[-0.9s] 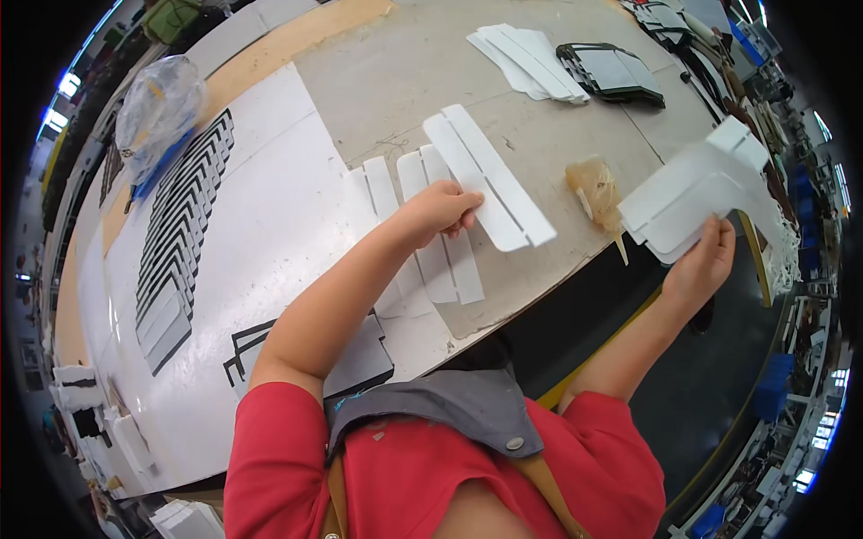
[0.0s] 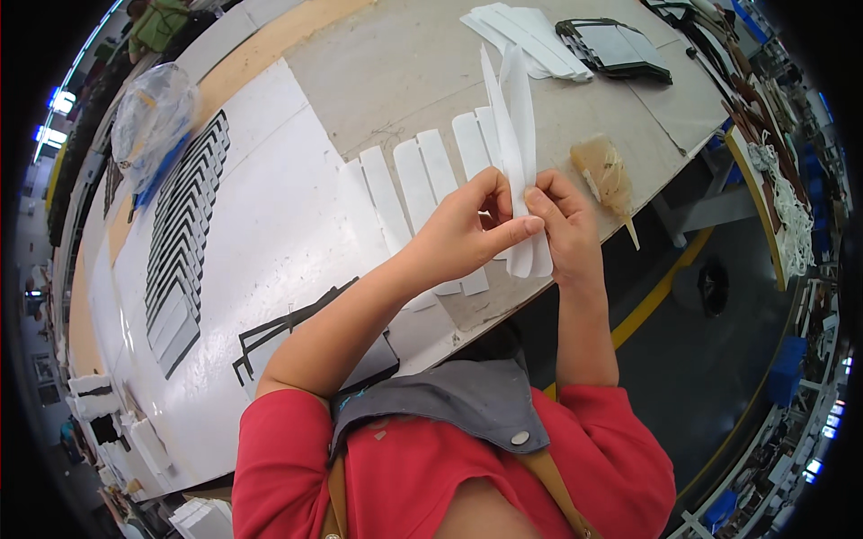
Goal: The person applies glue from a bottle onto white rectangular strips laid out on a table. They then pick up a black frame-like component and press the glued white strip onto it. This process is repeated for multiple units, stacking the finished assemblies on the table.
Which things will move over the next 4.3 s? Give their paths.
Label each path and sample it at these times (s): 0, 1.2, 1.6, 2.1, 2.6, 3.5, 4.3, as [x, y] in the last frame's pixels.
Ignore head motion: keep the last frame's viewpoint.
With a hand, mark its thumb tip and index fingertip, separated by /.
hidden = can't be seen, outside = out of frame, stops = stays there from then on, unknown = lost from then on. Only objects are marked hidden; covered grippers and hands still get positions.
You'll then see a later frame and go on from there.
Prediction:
white slotted strip: [504, 148] [391, 80] stops
white slotted strip: [522, 159] [513, 119] [511, 142] [547, 175] stops
white slotted strip: [522, 155] [527, 128] [531, 147] [560, 146] [654, 113] [567, 130] [583, 151]
glue bottle with nozzle: [604, 177] [604, 177] [604, 177] [604, 177] [604, 177] [611, 161] [685, 207]
left hand: [529, 225]/[506, 215] [381, 110]/[365, 84] [486, 183]/[495, 165] [531, 205]/[541, 180] [530, 204]/[541, 177] [558, 123]/[560, 141] [584, 153]/[564, 168]
right hand: [530, 191]/[523, 196] [544, 172]/[545, 168] [536, 172]/[543, 178] [584, 152]/[590, 159] [684, 89]/[688, 97] [601, 146]/[623, 115] [708, 196]/[686, 183]

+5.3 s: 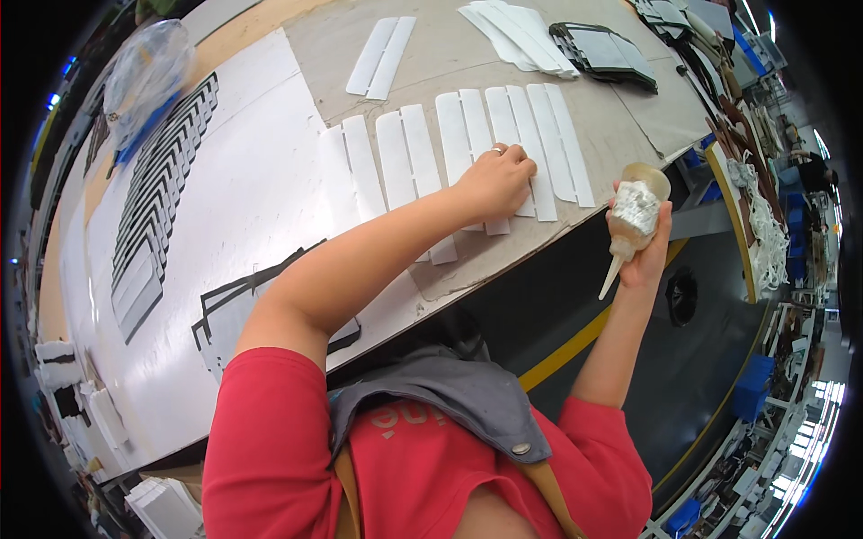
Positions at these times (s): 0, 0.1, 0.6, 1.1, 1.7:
glue bottle with nozzle: [636, 212] [639, 205] [479, 110] [364, 78] [361, 85]
left hand: [520, 189]/[526, 177] [524, 188]/[532, 176] [334, 195]/[336, 179] stops
right hand: [668, 201]/[631, 180] [671, 199]/[624, 173] [525, 97]/[499, 94] [394, 48]/[400, 50] [388, 55]/[396, 56]

